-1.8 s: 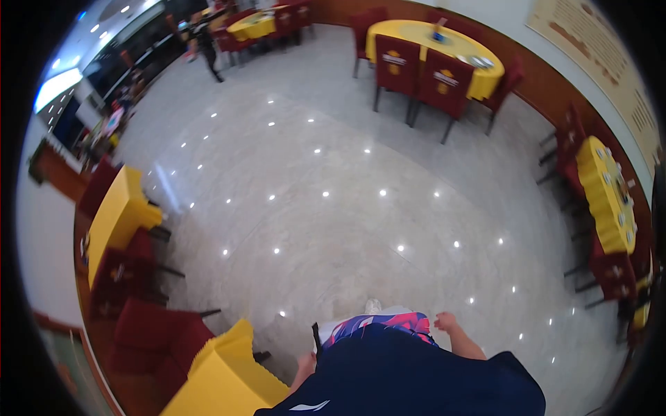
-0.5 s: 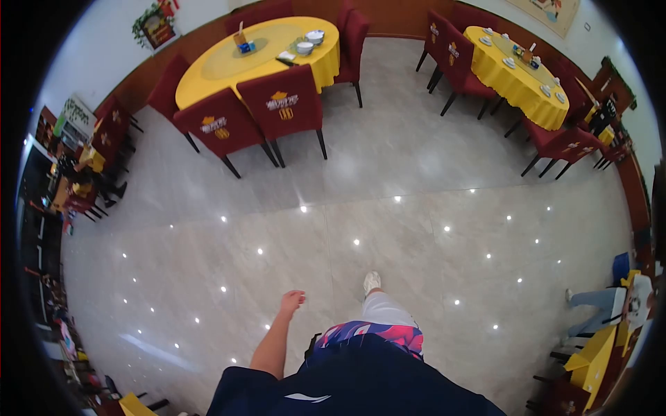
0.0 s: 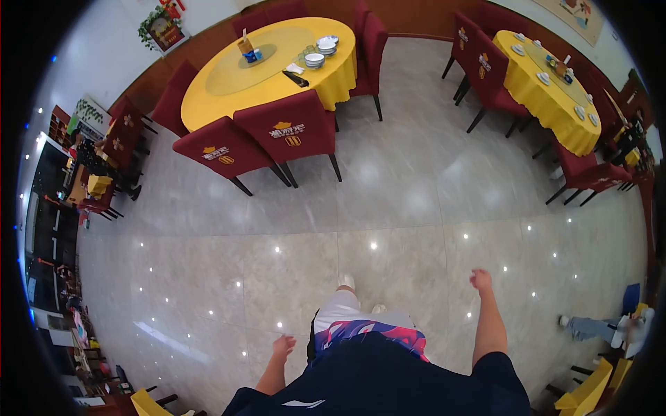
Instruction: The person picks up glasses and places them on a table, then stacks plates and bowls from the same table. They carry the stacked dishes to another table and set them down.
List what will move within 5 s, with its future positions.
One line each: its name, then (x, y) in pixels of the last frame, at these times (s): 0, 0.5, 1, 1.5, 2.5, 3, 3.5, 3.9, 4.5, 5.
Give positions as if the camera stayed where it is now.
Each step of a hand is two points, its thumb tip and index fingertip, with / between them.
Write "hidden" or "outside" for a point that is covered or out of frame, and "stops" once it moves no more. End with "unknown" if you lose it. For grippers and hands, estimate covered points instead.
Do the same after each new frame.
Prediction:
stack of white bowls with blue rims: (327, 47) (327, 47) (327, 47) (327, 47) (327, 47) (326, 49) (326, 48) (328, 36) (349, 56) (375, 101)
left hand: (286, 334)/(294, 337) (278, 240)/(286, 245) (306, 82)/(306, 81) (308, 82)/(307, 88) (301, 80)/(301, 81) (331, 48)/(326, 57) (321, 45)/(319, 52) (324, 35)/(319, 41) (349, 55)/(340, 64) (382, 98)/(379, 116)
right hand: (472, 274)/(470, 274) (409, 225)/(409, 228) (431, 219)/(430, 222) (436, 122)/(436, 126) (332, 41)/(338, 48) (326, 46)/(326, 49) (324, 45)/(322, 48) (326, 35)/(323, 38) (343, 58)/(337, 64) (369, 106)/(367, 117)

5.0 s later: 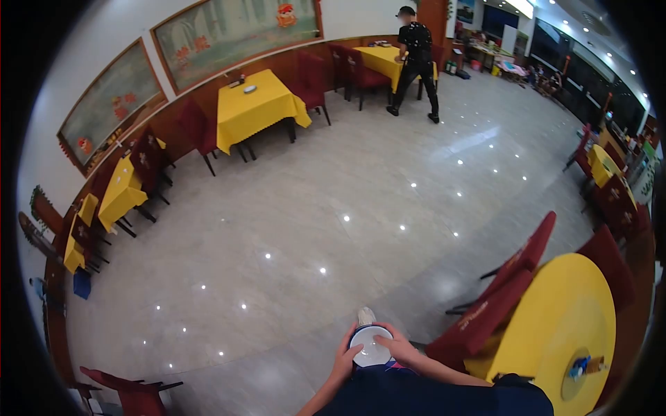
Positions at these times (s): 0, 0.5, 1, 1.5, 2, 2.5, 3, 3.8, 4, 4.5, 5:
stack of white bowls with blue rims: (370, 345) (343, 261) (297, 213) (253, 189) (254, 141) (257, 111) (244, 94) (243, 91) stops
left hand: (361, 345)/(357, 325) (335, 263)/(332, 249) (289, 215)/(288, 207) (245, 188)/(248, 184) (249, 137)/(252, 138) (253, 109)/(256, 111) (241, 94)/(243, 94) (239, 90)/(241, 91) stops
right hand: (375, 337)/(373, 325) (348, 252)/(343, 246) (301, 205)/(299, 201) (259, 185)/(260, 183) (259, 140)/(260, 141) (261, 111)/(262, 112) (247, 92)/(248, 92) (246, 91)/(249, 94) (242, 92)/(245, 95) stops

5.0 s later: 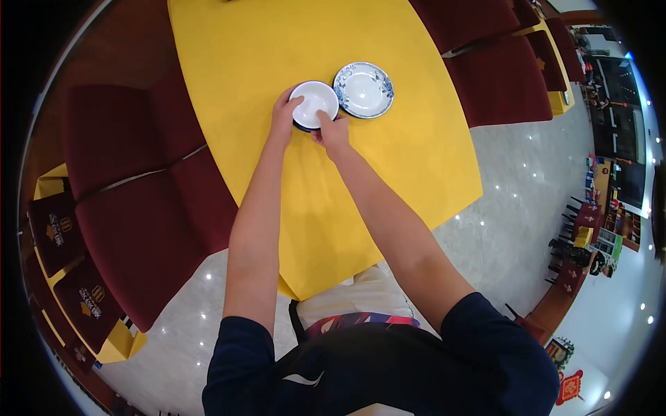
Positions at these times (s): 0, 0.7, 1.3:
left hand: (300, 97)/(302, 88) (353, 270)/(354, 245) (416, 287)/(414, 286)
right hand: (320, 113)/(333, 116) (405, 281)/(401, 281) (400, 338)/(396, 333)

